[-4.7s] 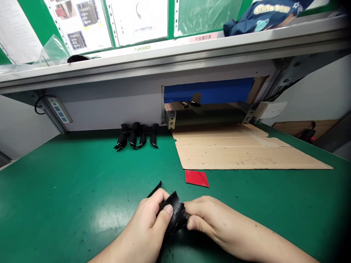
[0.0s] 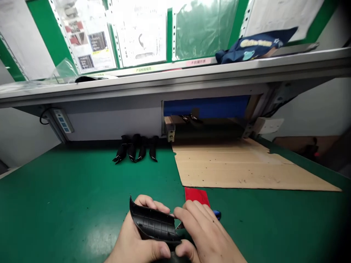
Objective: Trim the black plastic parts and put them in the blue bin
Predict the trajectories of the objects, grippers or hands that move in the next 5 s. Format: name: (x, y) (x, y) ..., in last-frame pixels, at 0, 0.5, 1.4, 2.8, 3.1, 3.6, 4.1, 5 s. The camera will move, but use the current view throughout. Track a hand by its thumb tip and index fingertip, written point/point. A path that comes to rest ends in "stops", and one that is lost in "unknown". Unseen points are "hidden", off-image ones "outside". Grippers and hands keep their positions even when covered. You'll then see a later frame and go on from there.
blue craft knife: (206, 218) (216, 221) (205, 212) (183, 231) (182, 230) (189, 238) (189, 230) (215, 218)
curved black plastic part: (154, 224) (153, 231) (158, 229) (158, 228) (160, 229) (147, 204) (156, 228) (148, 239)
curved black plastic part: (165, 237) (165, 237) (165, 237) (165, 237) (165, 237) (165, 237) (168, 239) (159, 210)
left hand: (166, 255)/(153, 210) (169, 262)/(153, 218) (173, 256)/(158, 215) (162, 251)/(154, 213) (166, 253)/(156, 214) (153, 213)/(148, 196) (173, 261)/(163, 237) (148, 208)/(151, 192)
right hand: (178, 244)/(174, 217) (178, 229)/(186, 243) (190, 209)/(194, 222) (184, 259)/(172, 231) (185, 258)/(174, 234) (177, 248)/(184, 248) (183, 226)/(175, 231) (178, 238)/(177, 221)

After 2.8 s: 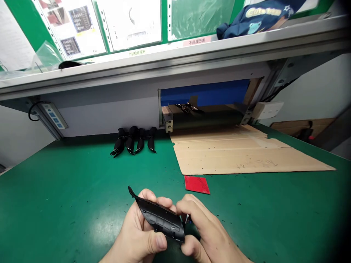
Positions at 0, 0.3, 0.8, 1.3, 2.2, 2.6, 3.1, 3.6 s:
blue craft knife: (186, 218) (185, 218) (192, 224) (191, 216) (218, 204) (224, 207) (228, 212) (190, 208)
curved black plastic part: (159, 218) (162, 219) (147, 195) (157, 216) (149, 228) (152, 232) (153, 234) (156, 240)
curved black plastic part: (167, 223) (167, 223) (167, 223) (170, 225) (160, 199) (161, 204) (161, 206) (164, 207)
left hand: (165, 241)/(154, 203) (168, 243)/(157, 204) (153, 203)/(147, 186) (176, 247)/(165, 224) (148, 198)/(151, 182) (149, 200)/(151, 184) (150, 206)/(151, 187) (150, 204)/(149, 187)
right hand: (188, 247)/(174, 218) (189, 246)/(176, 222) (180, 235)/(187, 234) (184, 213)/(177, 218) (181, 226)/(178, 208) (179, 220)/(186, 218) (180, 219)/(189, 226) (192, 233)/(180, 217)

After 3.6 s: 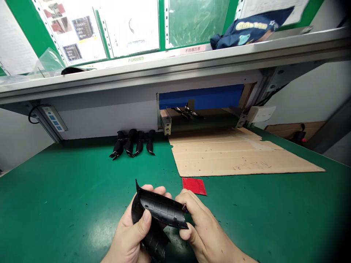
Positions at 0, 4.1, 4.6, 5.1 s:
blue craft knife: (186, 207) (262, 151) (245, 156) (227, 162)
black plastic sprue with molded parts: (187, 113) (187, 113) (192, 113) (192, 123)
right hand: (187, 230)/(177, 217) (220, 150)/(224, 151) (193, 120)/(195, 122) (209, 154)/(213, 160)

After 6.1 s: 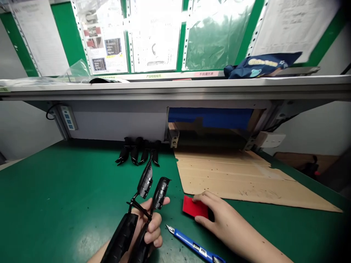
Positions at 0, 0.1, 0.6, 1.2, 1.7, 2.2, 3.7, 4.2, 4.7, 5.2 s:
red square card: (195, 207) (189, 202) (177, 221) (181, 217) (178, 218) (185, 214) (189, 209) stops
black plastic sprue with molded parts: (140, 209) (143, 213) (154, 220) (156, 222) (156, 223) (159, 226) hidden (165, 202) (160, 209) (162, 214)
long glossy black plastic part: hidden hidden hidden hidden hidden hidden hidden (188, 211) (196, 238) (197, 219)
left hand: (153, 198)/(169, 200) (155, 200)/(168, 207) (164, 209)/(164, 242) (165, 211)/(168, 234) (168, 217)/(173, 227) (166, 216)/(175, 221) unknown
right hand: (197, 212)/(193, 203) (192, 211)/(187, 200) (180, 233)/(168, 213) (182, 229)/(171, 208) (180, 234)/(166, 217) (195, 220)/(181, 204) unknown

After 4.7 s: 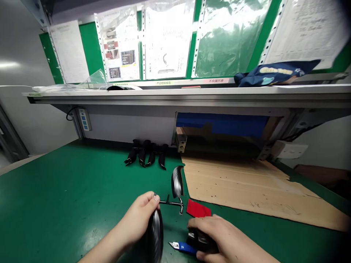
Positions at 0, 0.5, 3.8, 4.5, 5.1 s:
blue craft knife: (185, 248) (185, 248) hidden outside (197, 221)
pair of short black plastic parts: hidden hidden hidden (157, 206) (166, 232)
long glossy black plastic part: (202, 240) (204, 224) hidden (186, 217) (186, 217)
left hand: (165, 198)/(158, 212) (157, 190)/(154, 207) unknown
right hand: (200, 243)/(189, 223) (204, 228)/(190, 211) unknown

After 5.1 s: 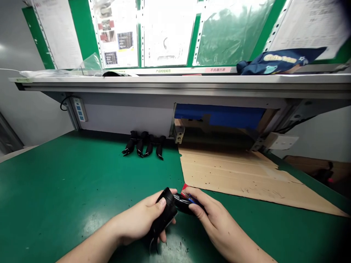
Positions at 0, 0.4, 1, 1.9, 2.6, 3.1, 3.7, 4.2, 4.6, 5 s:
blue craft knife: (193, 202) (199, 204) (219, 204) (189, 221) (223, 208) (224, 210) (197, 210) (210, 218) (214, 236) (213, 234)
pair of short black plastic parts: (163, 213) (168, 223) (169, 231) (174, 233) (173, 226) (173, 226) (172, 213) (176, 208) (179, 214) (166, 198)
left hand: (165, 194)/(173, 190) (176, 210)/(178, 232) (177, 218)/(177, 242) (173, 225)/(166, 242) (169, 217)/(161, 233) (167, 219)/(163, 233) (168, 208)/(170, 217) (163, 214)/(179, 213) (164, 217)/(179, 218) (169, 201)/(173, 207)
right hand: (191, 200)/(184, 194) (188, 217)/(181, 199) (180, 217)/(189, 221) (181, 228)/(194, 232) (181, 222)/(187, 219) (178, 218)/(189, 225) (184, 213)/(186, 211) (190, 212)/(189, 220) (194, 217)/(191, 220) (196, 218)/(194, 221)

